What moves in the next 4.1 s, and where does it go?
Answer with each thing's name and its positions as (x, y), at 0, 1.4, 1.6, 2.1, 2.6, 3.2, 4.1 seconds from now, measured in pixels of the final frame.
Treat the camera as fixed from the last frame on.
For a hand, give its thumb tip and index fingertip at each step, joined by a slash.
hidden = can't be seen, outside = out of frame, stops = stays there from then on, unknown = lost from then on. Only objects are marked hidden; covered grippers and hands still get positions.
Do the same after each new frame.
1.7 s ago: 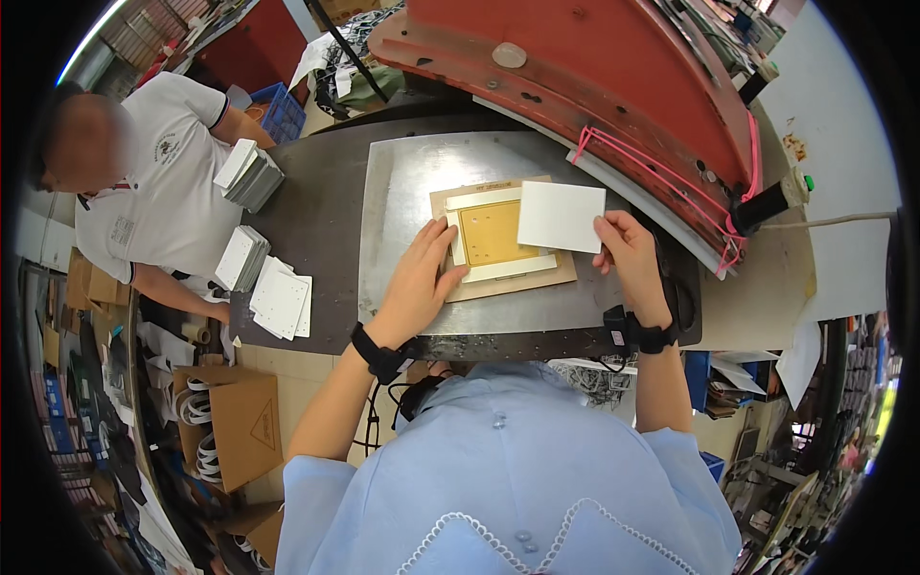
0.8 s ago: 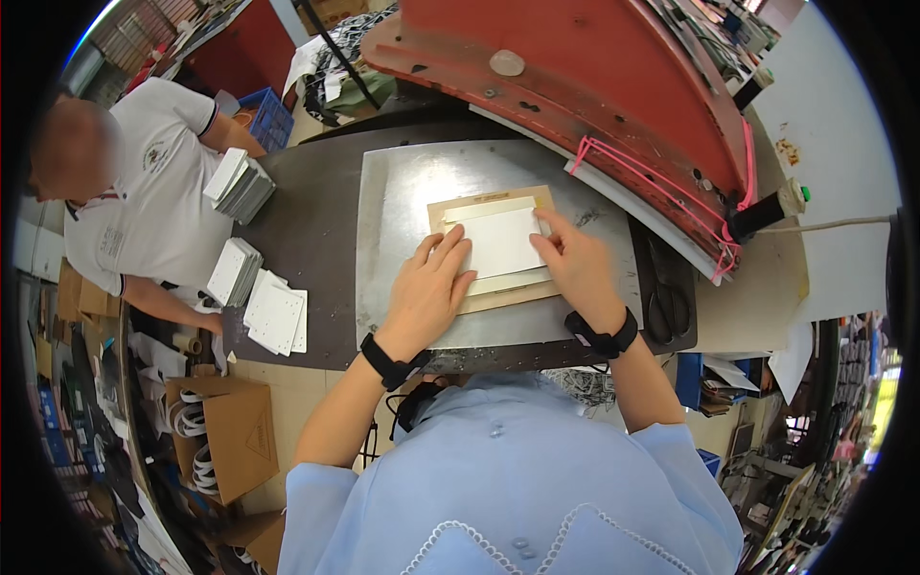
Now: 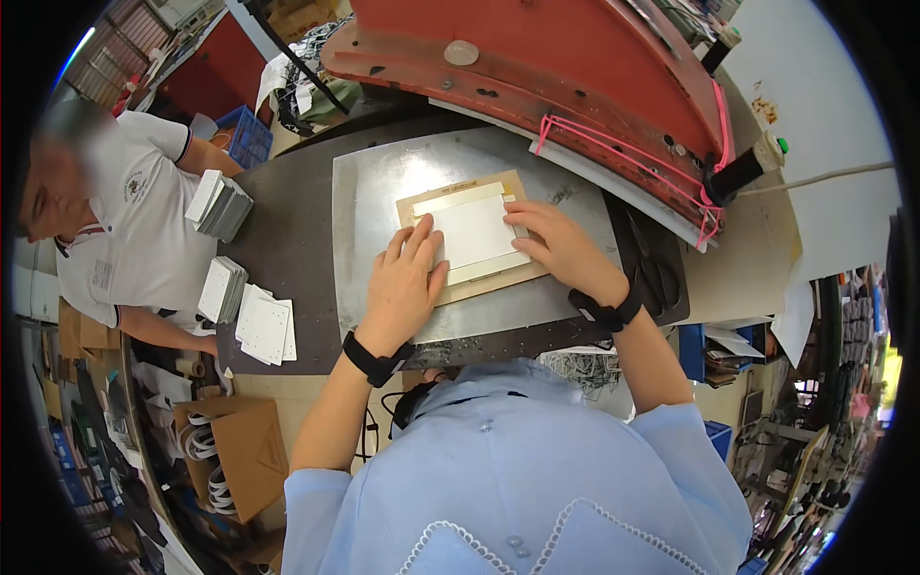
red press swing arm: (565, 86) (565, 86) (565, 86) (561, 76) (542, 131) (473, 159) (495, 174)
wooden cutting die with yellow center: (469, 237) (459, 222) stops
left hand: (443, 267)/(436, 236) (408, 277)/(386, 226) (390, 317)/(377, 281) (470, 364)/(478, 344) (586, 428)/(580, 279) (238, 390)/(288, 330) (422, 505)/(431, 327)
right hand: (520, 243)/(510, 219) (661, 190)/(681, 163) (741, 161)/(758, 153) (710, 185)/(725, 170) (807, 210)/(805, 181) (755, 208)/(722, 195) (780, 168)/(748, 157)

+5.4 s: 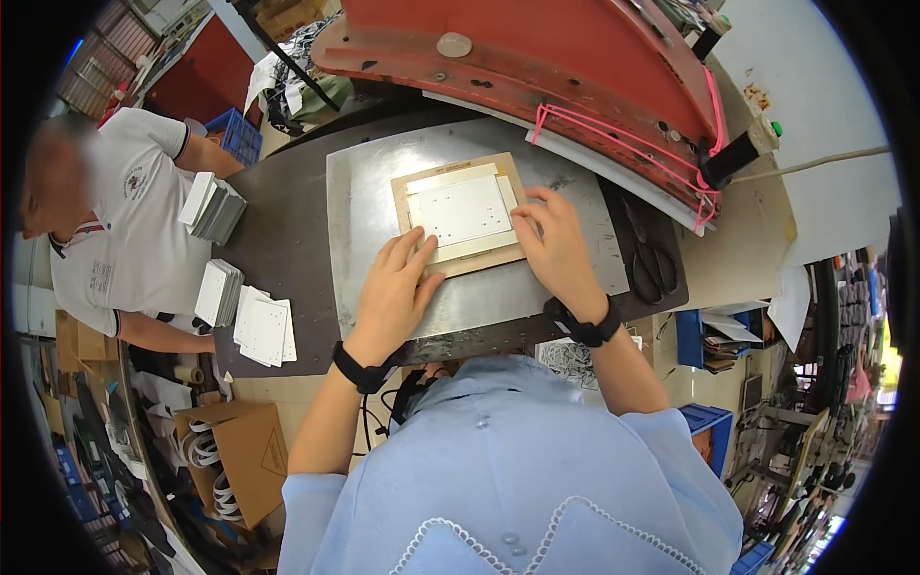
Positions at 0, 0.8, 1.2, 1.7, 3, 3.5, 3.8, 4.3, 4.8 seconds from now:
white card: (463, 210) (454, 222) (439, 266) (394, 249) (251, 276) (308, 299) (316, 299) (319, 304) (329, 307)
thin white offcut frame: hidden hidden hidden (449, 255) (448, 325) (455, 339) stops
left hand: (437, 278)/(432, 241) (413, 257)/(386, 211) (399, 284)/(388, 237) (348, 275)/(357, 263) (227, 306)/(225, 292) (277, 317)/(278, 303) (284, 316)/(284, 301) (288, 322)/(289, 306) (296, 322)/(298, 307)
right hand: (521, 225)/(521, 215) (504, 214)/(500, 202) (495, 236)/(481, 228) (477, 250)/(469, 240) (490, 299)/(482, 293) (491, 314)/(480, 308) stops

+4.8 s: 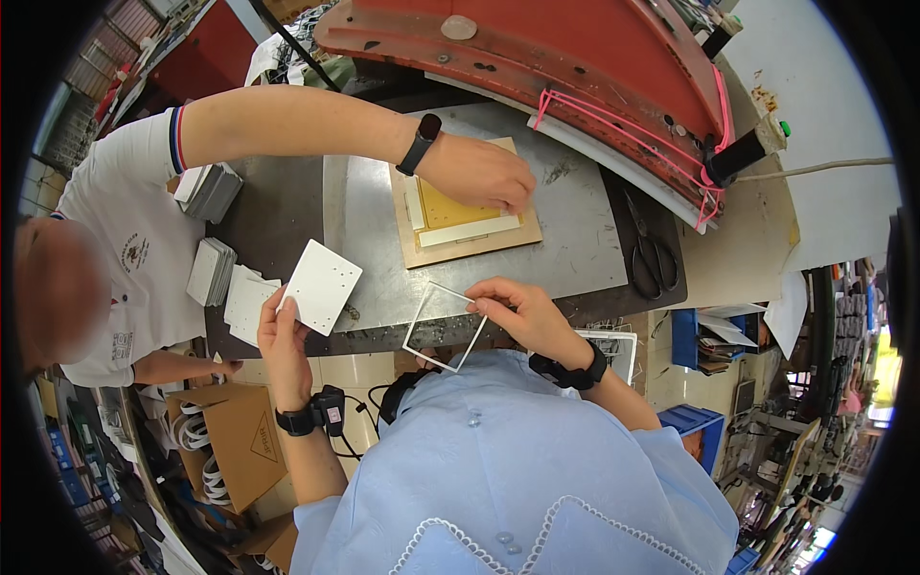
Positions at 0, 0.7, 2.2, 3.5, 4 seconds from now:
white card: (321, 287) (340, 282) (287, 302) (258, 309) (258, 309)
thin white offcut frame: (446, 325) (447, 325) (580, 233) (578, 241) hidden
left hand: (286, 302)/(289, 287) (302, 294)/(308, 280) (257, 320)/(256, 307) (390, 308)/(380, 285) (382, 309)/(373, 281)
right hand: (483, 304)/(472, 297) (485, 301)/(473, 296) (617, 229)/(614, 215) (595, 279)/(597, 271) (642, 321)/(632, 312)

